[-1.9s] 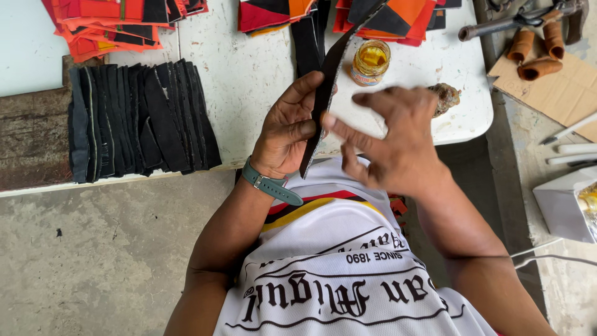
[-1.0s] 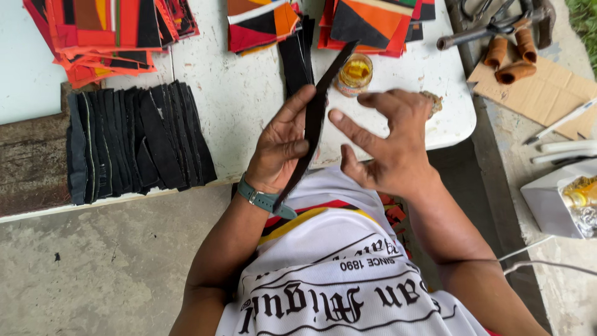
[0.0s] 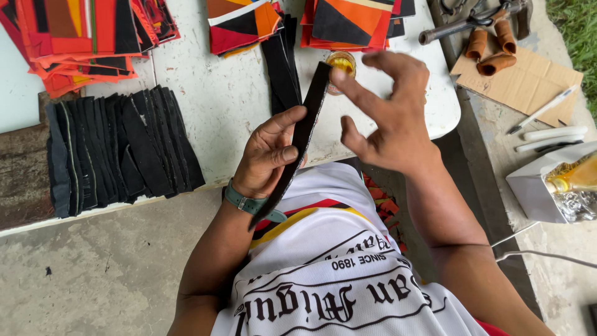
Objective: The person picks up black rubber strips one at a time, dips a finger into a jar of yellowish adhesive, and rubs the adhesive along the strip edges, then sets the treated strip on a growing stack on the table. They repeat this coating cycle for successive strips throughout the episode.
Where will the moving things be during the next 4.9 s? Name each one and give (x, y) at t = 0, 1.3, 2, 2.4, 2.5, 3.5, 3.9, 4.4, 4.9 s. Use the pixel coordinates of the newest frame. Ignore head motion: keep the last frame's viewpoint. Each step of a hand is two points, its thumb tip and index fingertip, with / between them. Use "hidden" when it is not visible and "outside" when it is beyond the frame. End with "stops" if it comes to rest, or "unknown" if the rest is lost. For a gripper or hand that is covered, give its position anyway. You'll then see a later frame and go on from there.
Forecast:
black rubber strip: (300, 142) (289, 103) (282, 102) (283, 94) (279, 88) (90, 100) outside hidden hidden
left hand: (298, 152)/(305, 110) (286, 127)/(285, 99) (286, 119)/(278, 91) (287, 132)/(280, 78) (281, 126)/(274, 71) (71, 103)/(35, 89) (21, 99)/(1, 101) (141, 166)/(137, 158) (207, 137)/(192, 112)
right hand: (349, 118)/(345, 72) (336, 155)/(326, 118) (338, 138)/(333, 94) (317, 158)/(298, 126) (322, 178)/(297, 155) (324, 158)/(355, 92) (328, 161)/(347, 99) (324, 168)/(332, 110) (340, 99)/(383, 31)

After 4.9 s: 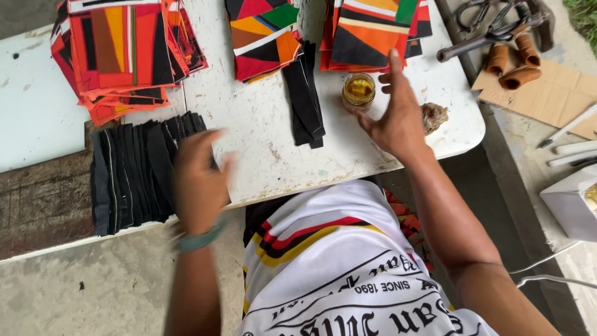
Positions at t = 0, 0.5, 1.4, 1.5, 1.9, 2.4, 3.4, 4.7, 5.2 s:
black rubber strip: (304, 93) (300, 109) (290, 116) (298, 112) (296, 144) (312, 177) (308, 175) (302, 161) (308, 162)
glass jar of yellow adhesive: (358, 93) (365, 106) stops
left hand: (233, 159)/(220, 136) (320, 166)/(313, 139) (296, 115)/(281, 102) (296, 115)/(285, 104) (297, 127)/(295, 108) (314, 144)/(314, 107) (308, 140)/(310, 120) (301, 144)/(304, 115) (307, 141)/(308, 115)
right hand: (360, 118)/(401, 53) (362, 132)/(369, 88) (374, 140)/(368, 97) (374, 144)/(369, 109) (376, 143)/(379, 114) (349, 171)/(344, 115) (346, 203)/(330, 164) (365, 128)/(368, 100) (339, 178)/(322, 149)

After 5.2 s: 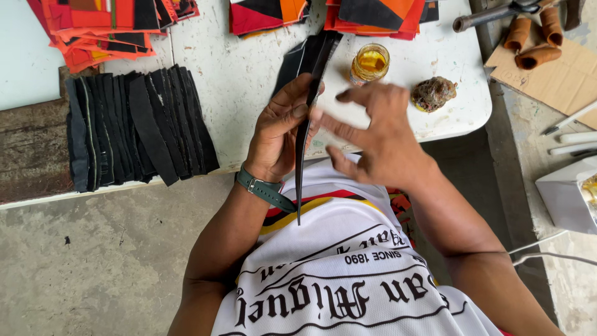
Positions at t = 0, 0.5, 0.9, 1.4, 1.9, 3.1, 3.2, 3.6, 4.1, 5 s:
black rubber strip: (302, 131) (303, 125) (307, 118) (304, 112) (306, 109) (309, 89) (309, 88) (299, 80) (309, 85) (289, 57)
left hand: (303, 108)/(307, 79) (304, 109)/(311, 79) (308, 105)/(309, 75) (302, 107)/(306, 72) (303, 108)/(308, 73) (302, 121)/(303, 85) (303, 123)/(304, 84) (300, 105)/(297, 87) (303, 128)/(305, 80) (306, 117)/(288, 60)
right hand: (334, 150)/(319, 116) (338, 134)/(330, 95) (329, 152)/(318, 112) (326, 144)/(316, 106) (332, 150)/(327, 110) (338, 152)/(331, 115) (336, 144)/(326, 108) (337, 164)/(336, 121) (340, 142)/(323, 118) (345, 150)/(321, 119)

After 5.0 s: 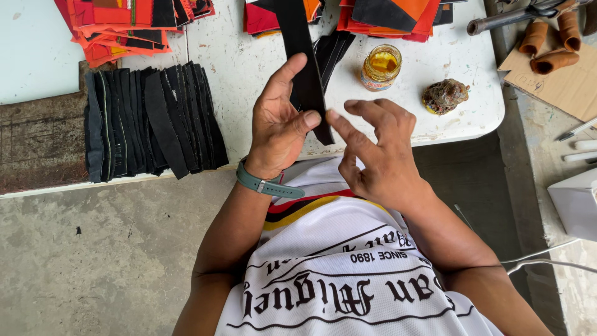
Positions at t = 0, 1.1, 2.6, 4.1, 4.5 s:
black rubber strip: (302, 56) (323, 58) (326, 69) (186, 75) (95, 122)
left hand: (317, 115)/(300, 59) (313, 123)/(315, 72) (314, 136)/(318, 85) (198, 93)/(173, 89) (86, 112)/(83, 115)
right hand: (354, 150)/(331, 117) (343, 146)/(327, 116) (352, 150)/(340, 114) (390, 138)/(396, 97) (386, 136)/(393, 101)

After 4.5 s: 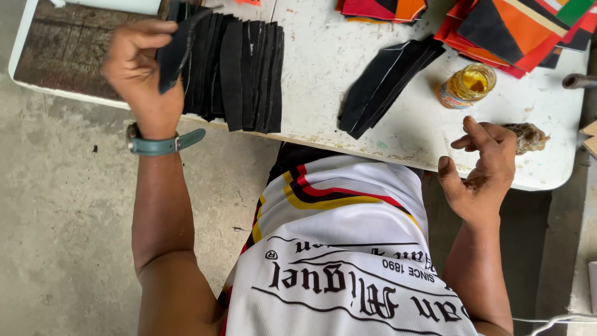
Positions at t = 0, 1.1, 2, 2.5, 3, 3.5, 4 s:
black rubber strip: (369, 84) (369, 84) (363, 90) (373, 109) (390, 132) (385, 143) (382, 145)
glass jar of yellow adhesive: (467, 87) (474, 84) (469, 88) (485, 85) stops
left hand: (170, 35)/(168, 37) (325, 78)/(328, 62) (377, 42)/(386, 42) (378, 79)/(386, 46) (398, 103)/(413, 76) (402, 110)/(416, 82) (401, 109)/(416, 81)
right hand: (443, 158)/(467, 127) (441, 101)/(492, 59) (430, 115)/(446, 92) (442, 134)/(457, 94) (443, 153)/(457, 104) (431, 139)/(459, 89) (427, 146)/(448, 100)

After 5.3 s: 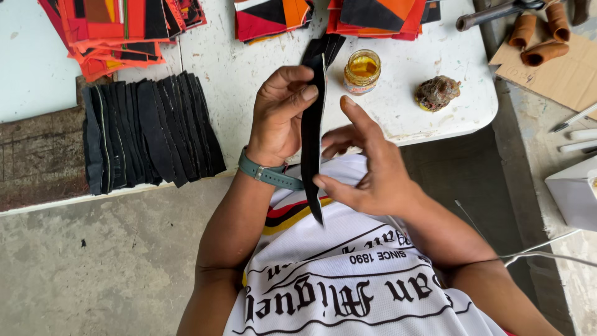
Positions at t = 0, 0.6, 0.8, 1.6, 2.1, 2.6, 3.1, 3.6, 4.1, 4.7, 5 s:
black rubber strip: (312, 138) (307, 135) (306, 135) (301, 117) (307, 113) (308, 111) (308, 110) (309, 107) (313, 99) (313, 94) (312, 86)
left hand: (312, 90)/(309, 75) (307, 124)/(311, 88) (306, 127)/(311, 89) (296, 116)/(300, 81) (302, 115)/(307, 84) (301, 112)/(308, 79) (305, 111)/(310, 79) (304, 112)/(309, 82) (305, 118)/(306, 78) (308, 112)/(308, 85) (307, 119)/(303, 83)
right hand: (323, 175)/(347, 101) (336, 167)/(330, 118) (335, 147)/(336, 95) (368, 87)/(367, 69) (335, 135)/(333, 77) (337, 145)/(321, 112) (333, 143)/(324, 116) (332, 138)/(328, 94) (337, 163)/(344, 117) (335, 152)/(335, 111) (337, 166)/(329, 123)

